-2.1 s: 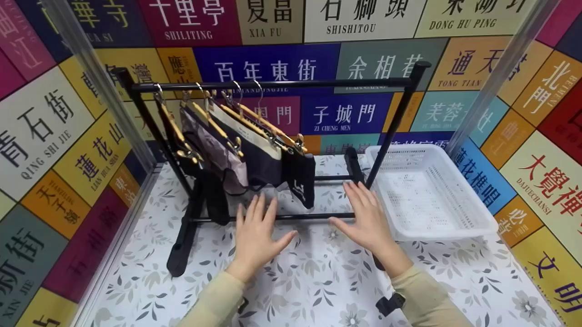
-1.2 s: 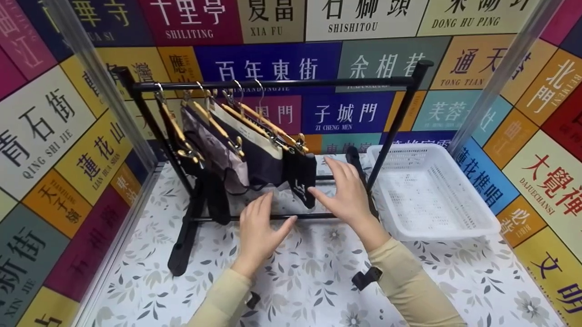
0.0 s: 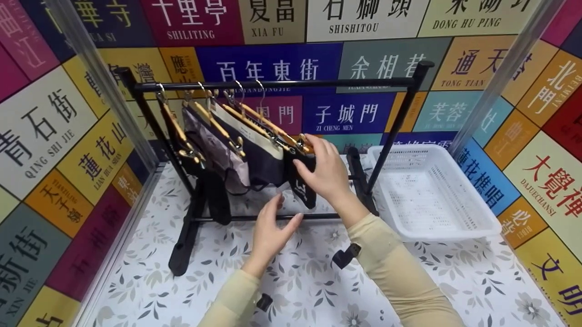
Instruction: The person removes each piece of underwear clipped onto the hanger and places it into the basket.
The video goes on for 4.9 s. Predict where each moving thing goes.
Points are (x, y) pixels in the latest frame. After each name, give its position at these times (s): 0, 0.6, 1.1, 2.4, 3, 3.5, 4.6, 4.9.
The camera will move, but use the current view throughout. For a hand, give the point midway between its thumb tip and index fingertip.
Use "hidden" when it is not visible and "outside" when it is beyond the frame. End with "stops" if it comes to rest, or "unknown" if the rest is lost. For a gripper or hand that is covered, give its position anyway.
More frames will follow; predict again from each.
black boxer briefs with white lettering: (296, 173) (296, 173) (297, 170) (298, 162) (295, 142) (316, 161) (340, 218) (336, 219)
wooden clip hanger: (269, 124) (269, 124) (270, 124) (274, 120) (288, 102) (311, 118) (338, 186) (332, 188)
left hand: (296, 199) (299, 203) (301, 203) (307, 180) (311, 173) (307, 162) (313, 166) (314, 178)
right hand: (306, 144) (302, 137) (306, 137) (315, 128) (331, 115) (365, 132) (396, 185) (390, 187)

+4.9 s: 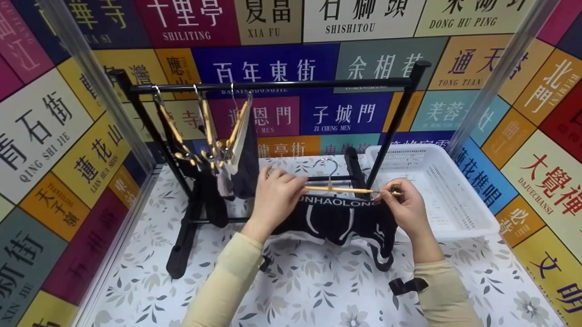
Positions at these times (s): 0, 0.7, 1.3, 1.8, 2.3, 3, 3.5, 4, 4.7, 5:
black boxer briefs with white lettering: (335, 220) (330, 220) (330, 231) (323, 243) (322, 244) (321, 245) (321, 244) (321, 244) (315, 241) (315, 241)
wooden clip hanger: (330, 189) (327, 193) (327, 194) (327, 194) (325, 196) (327, 200) (328, 204) (329, 206) (333, 204) (334, 205)
left hand: (312, 179) (308, 186) (309, 188) (310, 189) (307, 191) (309, 194) (311, 197) (310, 198) (289, 192) (289, 192)
right hand: (388, 187) (386, 186) (385, 187) (385, 187) (380, 183) (356, 195) (356, 199) (357, 200) (362, 199) (362, 200)

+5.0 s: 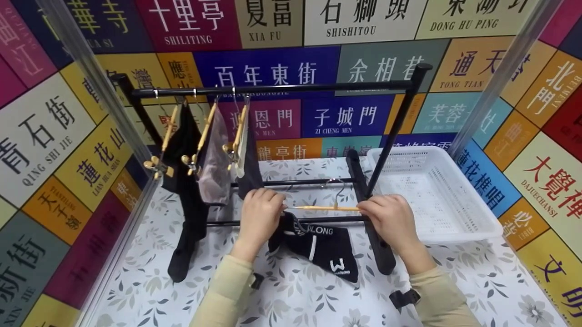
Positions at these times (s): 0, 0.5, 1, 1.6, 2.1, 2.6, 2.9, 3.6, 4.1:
wooden clip hanger: (336, 208) (336, 206) (339, 203) (337, 206) (333, 207) (332, 209) (330, 210) (320, 207) (309, 202)
left hand: (290, 195) (291, 194) (293, 192) (306, 197) (310, 200) (310, 202) (306, 203) (297, 201) (289, 199)
right hand: (364, 203) (365, 202) (368, 198) (365, 199) (361, 201) (360, 202) (359, 202) (349, 209) (333, 226)

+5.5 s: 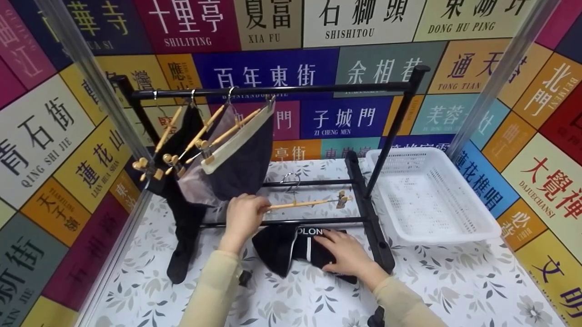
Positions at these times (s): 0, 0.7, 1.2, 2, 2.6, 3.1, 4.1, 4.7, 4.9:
black boxer briefs with white lettering: (305, 249) (303, 250) (303, 252) (315, 249) (365, 218) (418, 182) (423, 216) stops
right hand: (324, 247) (326, 247) (331, 246) (350, 226) (399, 193) (459, 165) (465, 160) (436, 169) (422, 171)

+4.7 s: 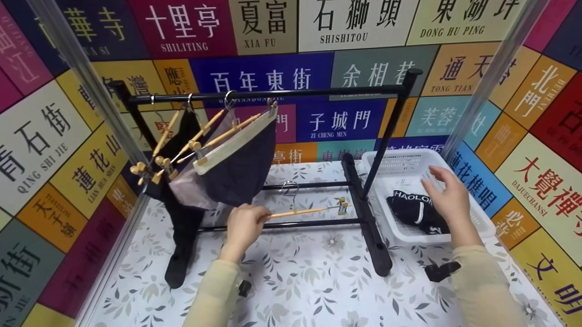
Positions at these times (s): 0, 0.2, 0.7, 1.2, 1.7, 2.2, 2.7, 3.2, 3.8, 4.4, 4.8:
wooden clip hanger: (295, 213) (297, 214) (302, 215) (306, 218) (309, 220) (311, 222) (315, 219) (330, 205) (351, 180) (366, 150) (376, 128)
left hand: (276, 210) (278, 210) (283, 213) (286, 215) (289, 216) (290, 216) (288, 214) (277, 201) (268, 194) (263, 189) (259, 185)
right hand: (430, 169) (417, 172) (384, 182) (354, 200) (343, 211) (345, 215) (350, 212) (368, 201) (392, 181) (406, 156) (414, 136)

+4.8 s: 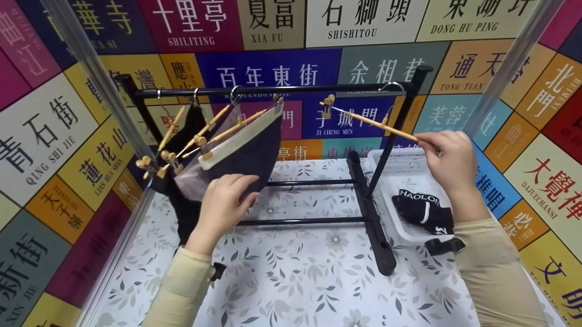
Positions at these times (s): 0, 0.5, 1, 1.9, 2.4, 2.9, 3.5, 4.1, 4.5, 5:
navy underwear with beige waistband: (246, 154) (246, 154) (246, 154) (246, 154) (246, 154) (246, 158) (246, 158) (254, 148) (263, 156) (277, 183)
wooden clip hanger: (240, 125) (240, 125) (240, 125) (240, 125) (240, 125) (241, 125) (240, 126) (244, 118) (253, 124) (271, 152)
left hand: (263, 181) (258, 176) (248, 156) (234, 130) (231, 130) (230, 137) (227, 138) (230, 132) (236, 139) (252, 163)
right hand: (422, 134) (418, 128) (413, 134) (414, 144) (414, 161) (395, 176) (375, 183) (367, 182) (360, 177) (355, 178)

